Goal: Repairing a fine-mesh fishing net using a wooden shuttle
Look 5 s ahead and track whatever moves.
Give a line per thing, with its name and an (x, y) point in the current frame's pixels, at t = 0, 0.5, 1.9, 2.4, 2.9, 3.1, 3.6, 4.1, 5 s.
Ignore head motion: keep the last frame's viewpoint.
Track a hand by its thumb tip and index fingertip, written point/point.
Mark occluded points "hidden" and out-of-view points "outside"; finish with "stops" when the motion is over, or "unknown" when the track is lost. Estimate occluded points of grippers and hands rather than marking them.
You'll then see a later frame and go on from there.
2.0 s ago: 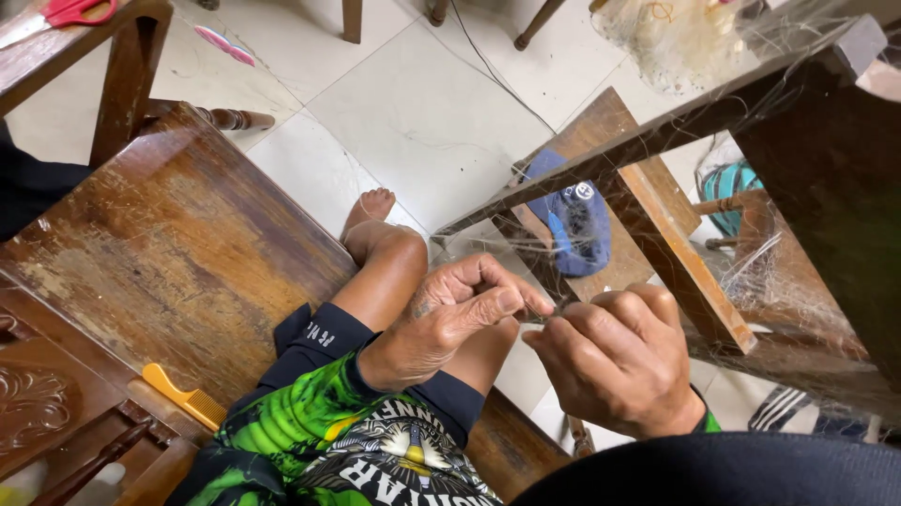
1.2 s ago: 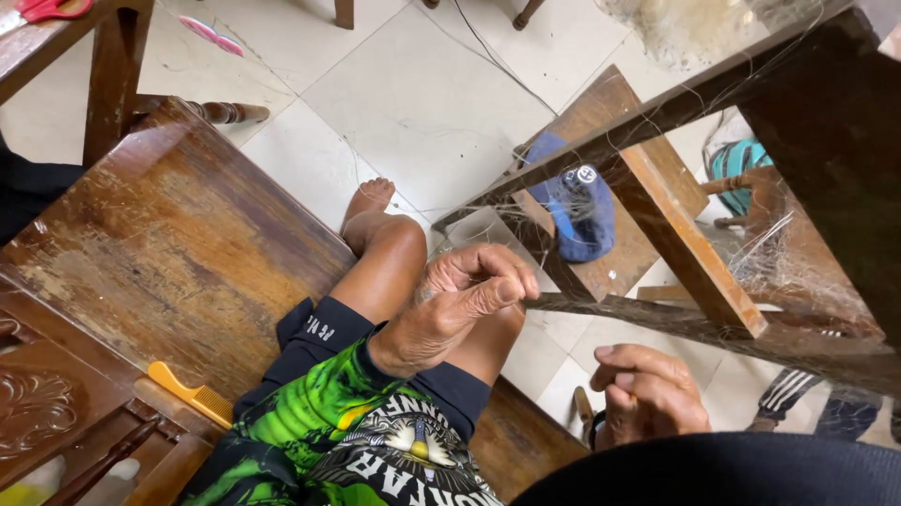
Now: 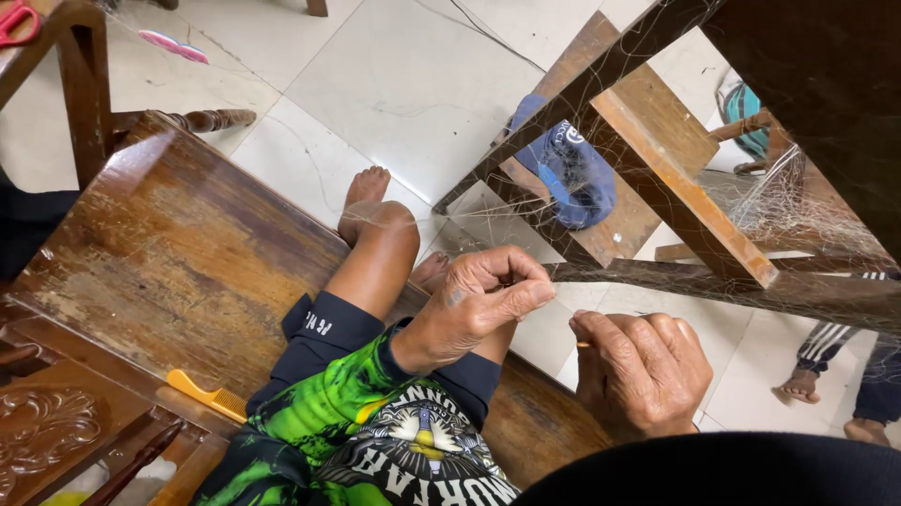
fine-mesh fishing net: (542, 214) (530, 219) (531, 217) (538, 219) (535, 218) (529, 220) (525, 212) (522, 206) (522, 223)
small wooden shuttle: (583, 344) (585, 341) (585, 350) (572, 360) (573, 372) (595, 362) (628, 347) (648, 338) (524, 291)
left hand: (549, 290)/(544, 298) (521, 280)/(517, 297) (537, 325)/(531, 314) (542, 327)/(531, 315) (537, 315)/(527, 309) (524, 303)/(511, 300) (493, 276)/(489, 278) (491, 264)/(486, 267) (488, 314)/(486, 315)
right hand: (584, 338)/(580, 318) (590, 334)/(584, 307) (585, 329)/(580, 317) (559, 326)/(563, 336) (550, 363)/(555, 337) (514, 394)/(524, 382) (535, 398)/(553, 359) (643, 347)/(650, 359) (533, 279)/(577, 234)

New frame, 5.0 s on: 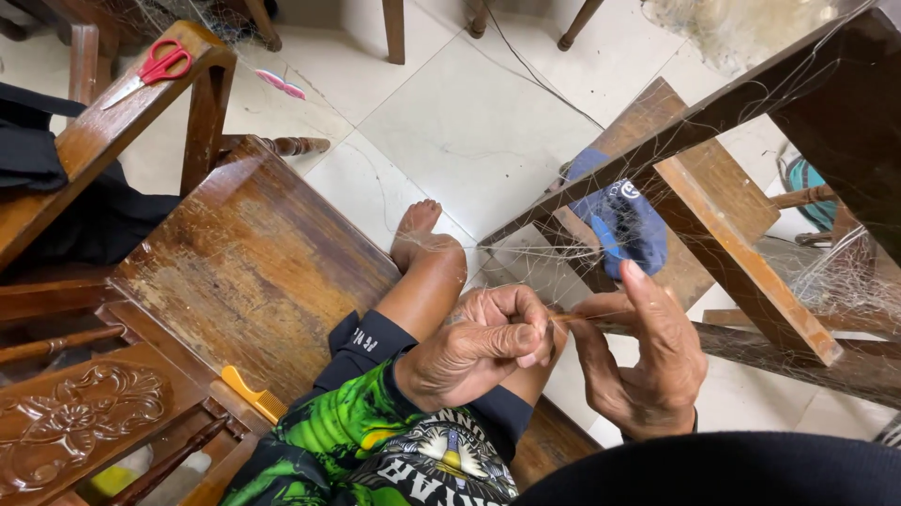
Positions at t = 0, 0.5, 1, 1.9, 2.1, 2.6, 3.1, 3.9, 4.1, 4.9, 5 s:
fine-mesh fishing net: (574, 256) (568, 250) (554, 245) (563, 242) (560, 252) (563, 252) (549, 249) (527, 245) (529, 243) (558, 243) (557, 243)
small wooden shuttle: (569, 319) (554, 340) hidden hidden hidden hidden hidden hidden hidden hidden hidden
left hand: (535, 335)/(531, 337) (546, 328)/(547, 326) (556, 311)/(546, 312) (562, 312)/(557, 302) (564, 323)/(556, 316) (575, 349)/(578, 340) (542, 329)/(548, 334) (547, 336)/(569, 320) (547, 337)/(568, 320) (570, 326)/(563, 325) (564, 316)/(561, 316)
right hand: (578, 311)/(626, 271) (540, 346)/(552, 316) (643, 425)/(624, 435) (661, 463)/(685, 432) (756, 379)/(724, 440) (661, 416)/(629, 386) (658, 423)/(619, 409) (691, 499)/(655, 440) (687, 504)/(655, 445) (615, 465)/(620, 457) (618, 466)/(626, 445)

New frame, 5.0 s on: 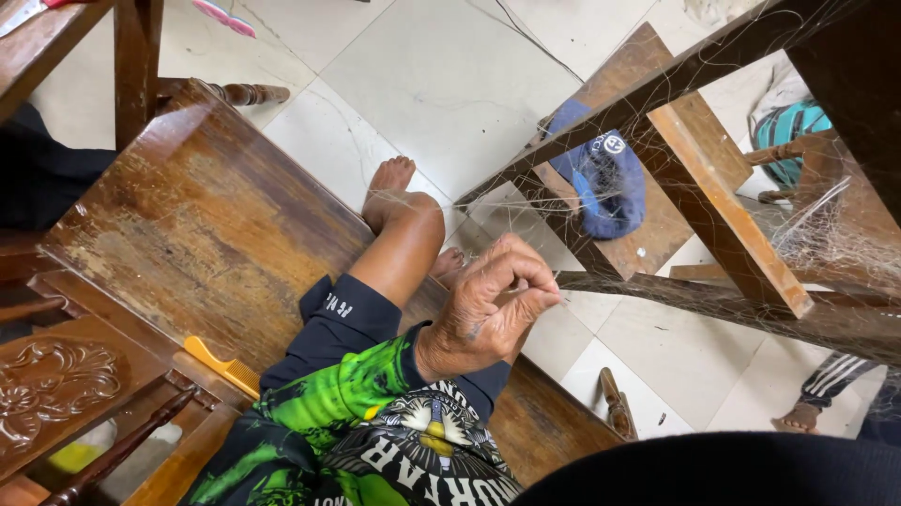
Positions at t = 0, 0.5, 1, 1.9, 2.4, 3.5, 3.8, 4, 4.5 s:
left hand: (558, 292)/(554, 292) (533, 288)/(532, 292) (545, 314)/(541, 315) (546, 321)/(542, 319) (548, 325)/(545, 325) (547, 331)/(547, 332) (549, 334)/(546, 337) stops
right hand: (600, 428)/(608, 408) (624, 404)/(673, 302) (602, 277)/(729, 248) (587, 291)/(688, 244) (589, 297)/(688, 244) stops

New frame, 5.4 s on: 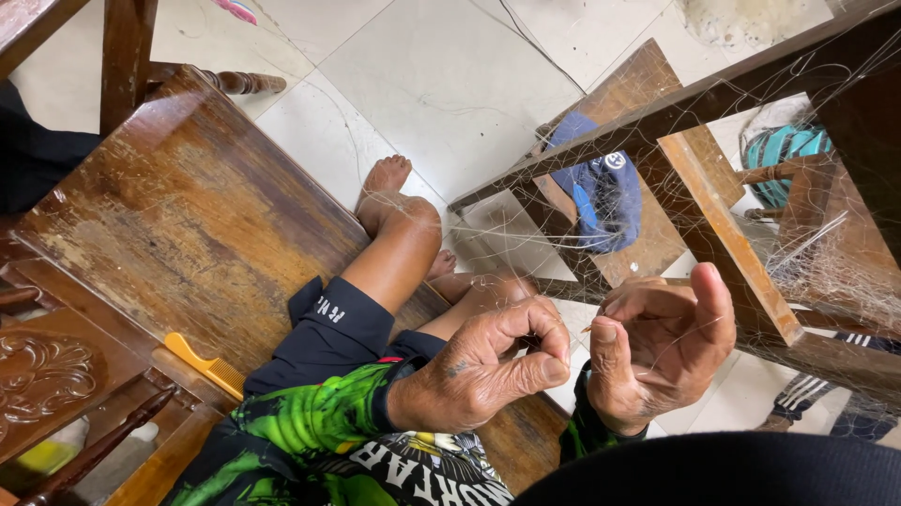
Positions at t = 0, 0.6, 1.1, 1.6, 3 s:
small wooden shuttle: (588, 329) (587, 331) (587, 345) (574, 363) hidden
left hand: (561, 365)/(560, 364) (561, 365)/(558, 365) (562, 363)/(560, 364) (569, 338)/(566, 343) (578, 312)/(579, 304)
right hand: (608, 320)/(710, 273) (605, 322)/(704, 275) (608, 333)/(708, 278) (566, 366)/(592, 345) unknown

